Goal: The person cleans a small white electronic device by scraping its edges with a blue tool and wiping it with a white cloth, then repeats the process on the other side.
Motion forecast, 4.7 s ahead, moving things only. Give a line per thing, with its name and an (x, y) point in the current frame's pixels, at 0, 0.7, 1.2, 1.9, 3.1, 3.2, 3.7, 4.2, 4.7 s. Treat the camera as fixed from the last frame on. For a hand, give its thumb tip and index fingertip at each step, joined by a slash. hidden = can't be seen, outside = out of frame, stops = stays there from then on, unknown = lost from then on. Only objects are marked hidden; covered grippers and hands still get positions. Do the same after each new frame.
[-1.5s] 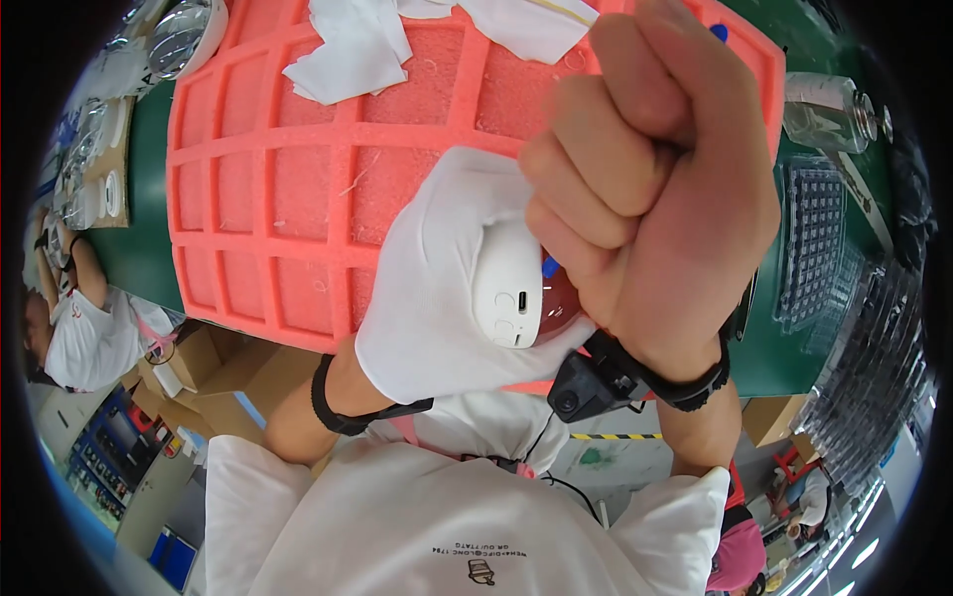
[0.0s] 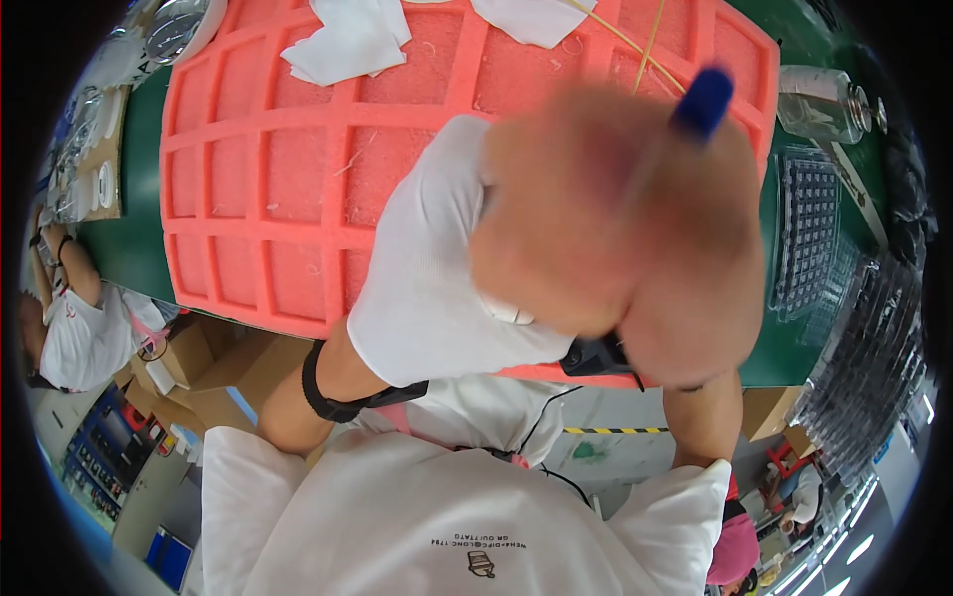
white round device with clear dome: (506, 310) (521, 250) (532, 249) (510, 268) (525, 243) (523, 247) (538, 260) (527, 262) (523, 253)
blue scraping tool: (700, 104) (558, 268) (573, 262) (695, 43) (630, 150) (628, 158) (612, 235) (582, 225) (561, 286)
left hand: (561, 299)/(547, 203) (589, 284)/(557, 167) (542, 269)/(570, 173) (550, 282)/(547, 167) (552, 304)/(574, 170) (553, 306)/(579, 174) (550, 269)/(550, 192) (554, 301)/(579, 187) (567, 300)/(585, 183)
right hand: (667, 30)/(657, 148) (700, 30)/(704, 121) (725, 111)/(698, 150) (729, 123)/(685, 160) (765, 58)/(753, 128) (772, 61)/(758, 134) (841, 128)/(769, 215) (882, 134)/(765, 229) unknown

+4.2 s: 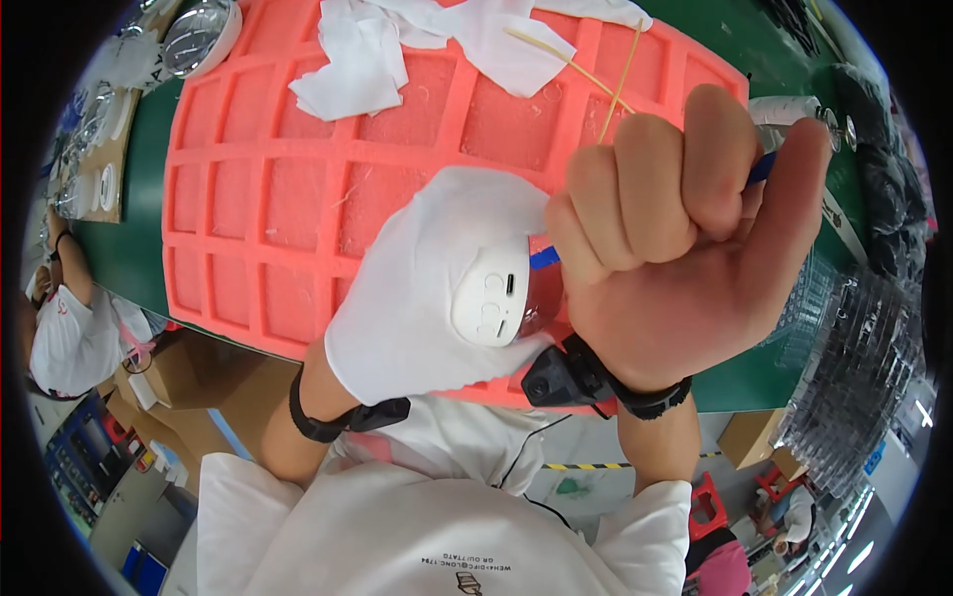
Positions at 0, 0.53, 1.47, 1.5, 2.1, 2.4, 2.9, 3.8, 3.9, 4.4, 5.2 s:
white round device with clear dome: (503, 295) (500, 287) (508, 279) (506, 278) (509, 281) (497, 282) (508, 290) (501, 276) (500, 267) (504, 276) (514, 277)
blue scraping tool: (545, 258) (528, 312) (543, 229) (543, 230) (573, 198) (523, 303) (545, 286) (588, 246) (599, 242) (534, 294) (539, 278)
left hand: (529, 332)/(550, 225) (541, 330)/(556, 221) (534, 333)/(542, 213) (534, 334)/(541, 217) (539, 340)/(542, 217) (535, 342)/(536, 218) (531, 340)/(543, 219) (536, 335)/(541, 219) (530, 328)/(539, 221) (537, 315)/(543, 209) (548, 309)/(553, 204)
right hand: (827, 148)/(711, 252) (817, 101)/(712, 214) (805, 112)/(694, 234) (819, 117)/(702, 219) (805, 135)/(675, 239) (762, 98)/(679, 233) (743, 92)/(704, 206) (817, 141)/(754, 242) (804, 128)/(763, 230) (799, 122)/(702, 243) (718, 79)/(675, 220)

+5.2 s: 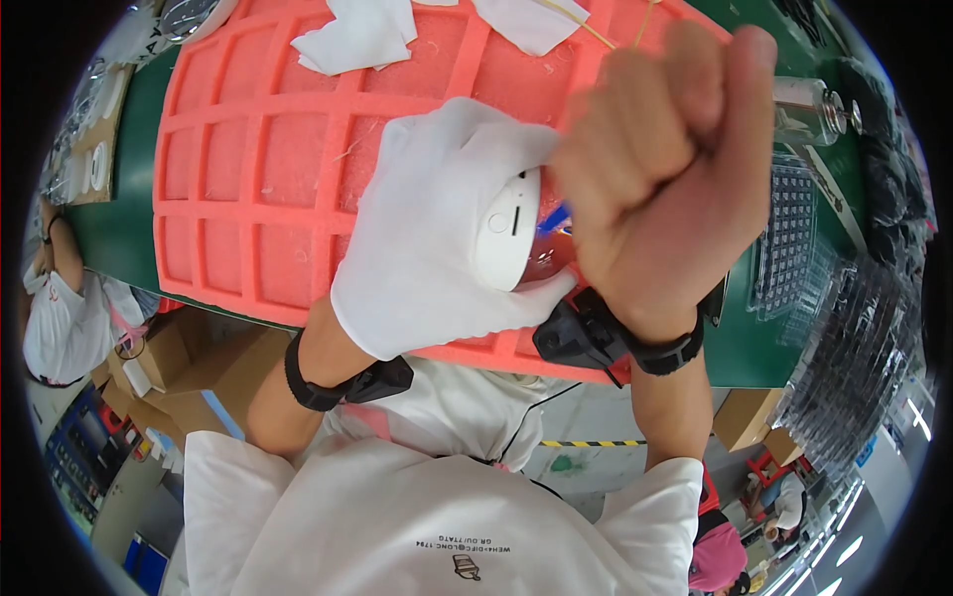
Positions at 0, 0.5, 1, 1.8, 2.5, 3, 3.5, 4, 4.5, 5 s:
blue scraping tool: (554, 219) (799, 267) outside (868, 226) (859, 174) (866, 176) (865, 170) (867, 172) (874, 178) (869, 172)
small white cloth: outside outside outside (843, 211) (851, 119) (856, 118) (851, 114) stops
left hand: (553, 267)/(561, 155) (510, 218)/(545, 180) (530, 222)/(557, 180) (535, 230)/(564, 182) (545, 244)/(559, 179) (552, 292)/(565, 160) stops
right hand: (730, 35)/(695, 160) (749, 228)/(748, 231) outside (858, 176)/(836, 167) (844, 132)/(839, 119) (849, 130)/(845, 113) stops

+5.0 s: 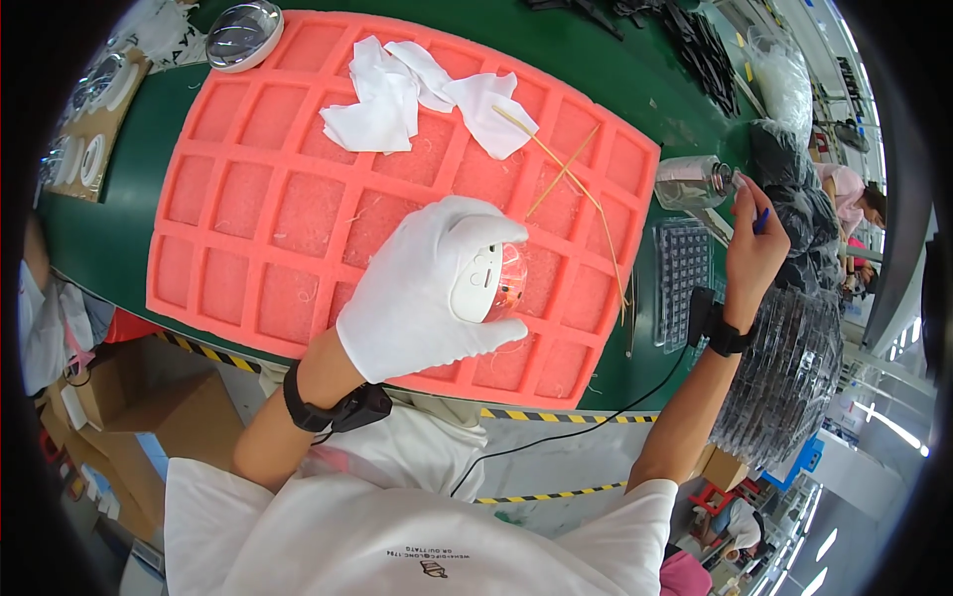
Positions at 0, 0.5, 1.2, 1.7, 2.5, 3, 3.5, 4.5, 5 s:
blue scraping tool: (761, 221) (771, 228) (754, 240) (753, 240) (595, 394) (537, 412) (564, 335) (564, 368) (573, 335)
small white cloth: (739, 180) (749, 184) (738, 197) (735, 196) (546, 314) (508, 314) (530, 283) (520, 314) (532, 286)
left hand: (507, 330)/(517, 241) (507, 328)/(518, 241) (500, 325)/(516, 240) (499, 325)/(516, 241) (493, 325)/(511, 237) (492, 313)/(517, 241) (501, 319)/(516, 240) (497, 315)/(518, 239) (488, 312)/(513, 237)
right hand: (748, 189)/(746, 177) (756, 191)/(753, 178) (743, 200)/(744, 187) (741, 203)/(743, 190) (571, 332)/(561, 314) (521, 336)/(508, 311) (521, 293)/(524, 275) (515, 302)/(512, 291) (523, 294)/(517, 283)

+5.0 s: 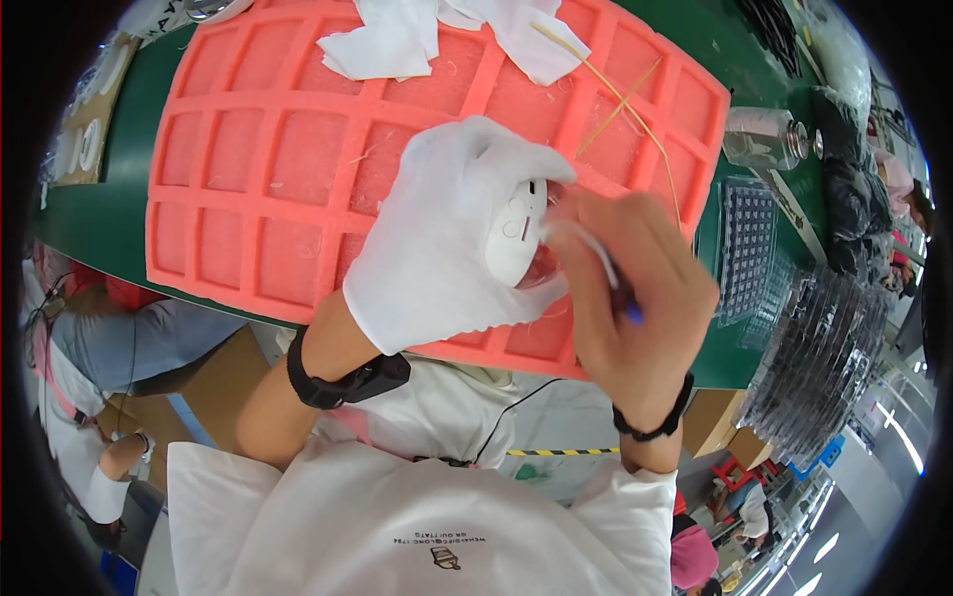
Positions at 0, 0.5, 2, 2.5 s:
white round device with clear dome: (520, 232) (524, 233) (547, 226) (544, 221)
blue scraping tool: (631, 308) (643, 300) (599, 352) (598, 346)
small white cloth: (584, 241) (590, 226) (567, 278) (567, 275)
left hand: (526, 268)/(560, 178) (533, 264)/(564, 177) (510, 204)/(549, 182) (525, 214)/(554, 181)
right hand: (571, 251)/(565, 236) (580, 252)/(574, 235) (546, 273)/(544, 256) (554, 264)/(549, 245)

